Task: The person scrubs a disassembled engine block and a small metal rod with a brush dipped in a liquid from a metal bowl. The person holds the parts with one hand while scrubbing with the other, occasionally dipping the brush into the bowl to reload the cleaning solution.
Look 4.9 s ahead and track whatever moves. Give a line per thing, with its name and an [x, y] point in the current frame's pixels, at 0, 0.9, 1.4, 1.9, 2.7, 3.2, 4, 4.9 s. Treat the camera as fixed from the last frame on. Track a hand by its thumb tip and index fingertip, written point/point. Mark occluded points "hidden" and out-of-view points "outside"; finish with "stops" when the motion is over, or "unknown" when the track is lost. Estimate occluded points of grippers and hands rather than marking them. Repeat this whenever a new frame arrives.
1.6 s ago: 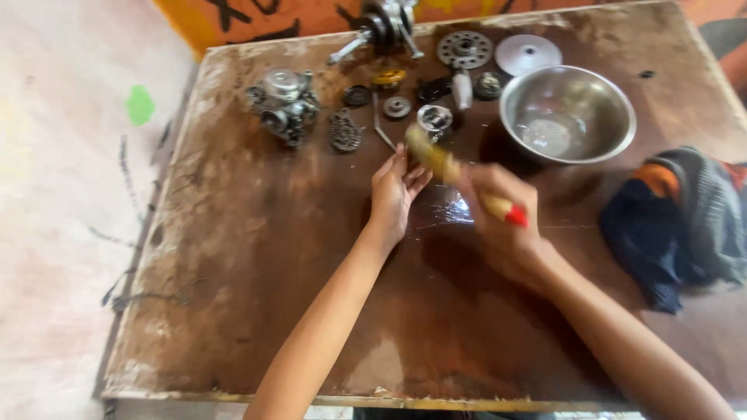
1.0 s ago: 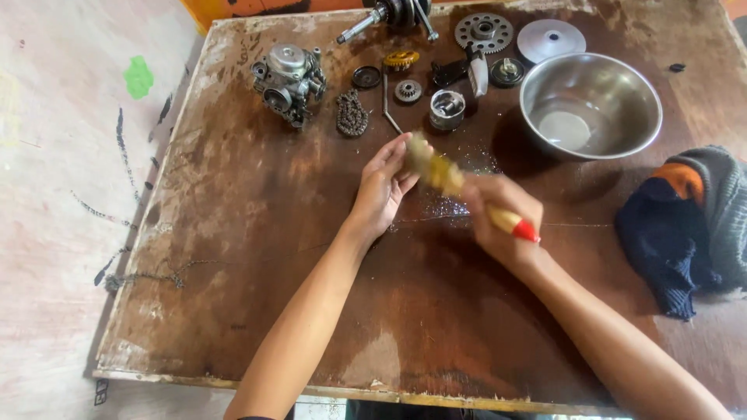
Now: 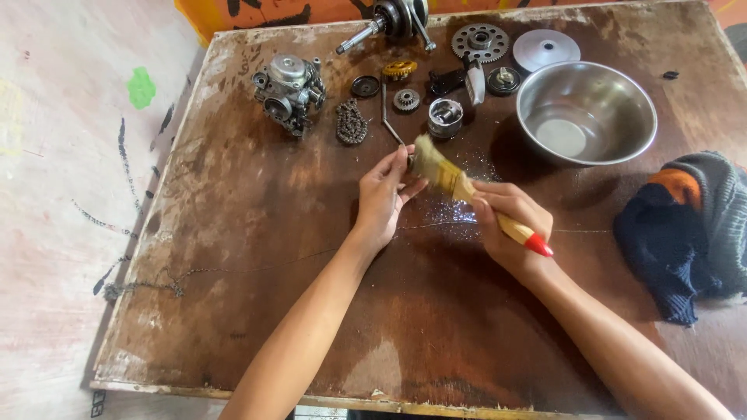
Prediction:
wooden paintbrush with red tip: [470, 192] [465, 203] [473, 194] [469, 190] [465, 197] [482, 186] [468, 191] [481, 177]
left hand: [401, 155]/[415, 151] [407, 157]/[417, 150] [405, 160]/[413, 146] [404, 155]/[417, 146] [406, 158]/[418, 146] [411, 161]/[429, 157] [394, 147]/[426, 148] [413, 157]/[434, 158]
right hand: [475, 199]/[480, 200] [470, 206]/[475, 208] [475, 204]/[479, 207] [472, 200]/[476, 201] [478, 198]/[480, 199] [495, 188]/[493, 188] [474, 200]/[473, 199] [492, 189]/[486, 187]

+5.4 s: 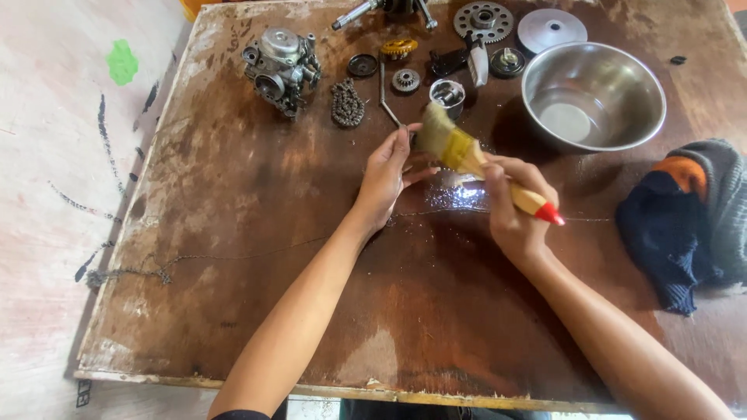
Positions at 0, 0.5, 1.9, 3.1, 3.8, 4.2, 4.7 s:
wooden paintbrush with red tip: [481, 162] [473, 166] [468, 174] [475, 173] [483, 166] [470, 183] [458, 205]
left hand: [398, 132]/[422, 127] [400, 137]/[421, 130] [397, 131]/[419, 127] [403, 140]/[413, 126] [407, 141]/[403, 150] [403, 139]/[409, 136] [402, 138]/[416, 131]
right hand: [490, 176]/[482, 176] [486, 179]/[479, 177] [470, 184]/[470, 181] [483, 182]/[478, 180] [495, 174]/[489, 177] [486, 184]/[479, 179] [477, 199]/[473, 203]

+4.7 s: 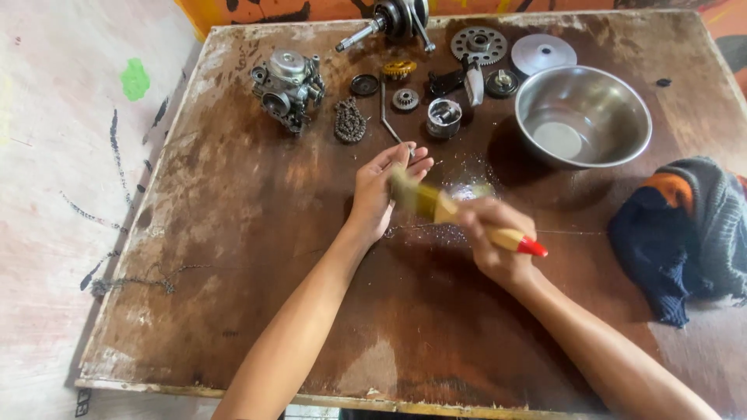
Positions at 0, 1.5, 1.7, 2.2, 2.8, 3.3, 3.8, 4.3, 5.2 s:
wooden paintbrush with red tip: [458, 212] [459, 199] stops
right hand: [475, 207]/[472, 210] [467, 200]/[464, 199] stops

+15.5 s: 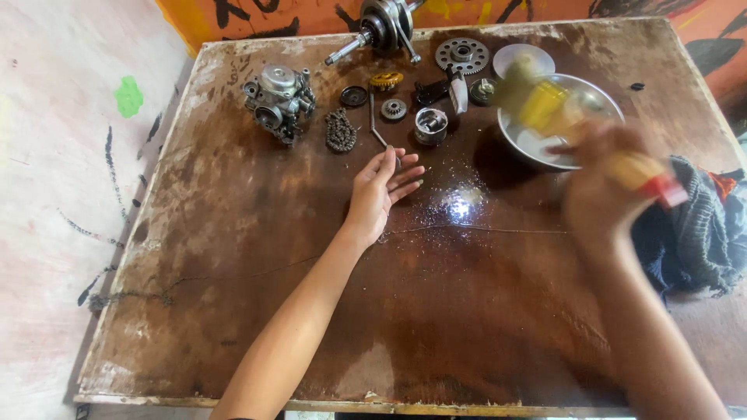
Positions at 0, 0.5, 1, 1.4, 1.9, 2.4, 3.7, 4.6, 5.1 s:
wooden paintbrush with red tip: [578, 126] [606, 116] [597, 112] [444, 206] [448, 201] [446, 198] [448, 195] [458, 193] [466, 191]
left hand: [386, 155]/[403, 154] [385, 153]/[404, 154] [385, 152]/[405, 155] [386, 151]/[407, 155] [387, 152]/[406, 156] [386, 152]/[405, 153] [386, 152]/[405, 157] [394, 157]/[412, 150] [402, 162]/[416, 152]
right hand: [589, 135]/[582, 144] [602, 103]/[605, 113] [614, 102]/[605, 110] [454, 198]/[452, 195] [453, 198]/[451, 196] [452, 198]/[452, 198] [450, 200]/[450, 195] [464, 194]/[459, 189] [473, 193]/[467, 188]

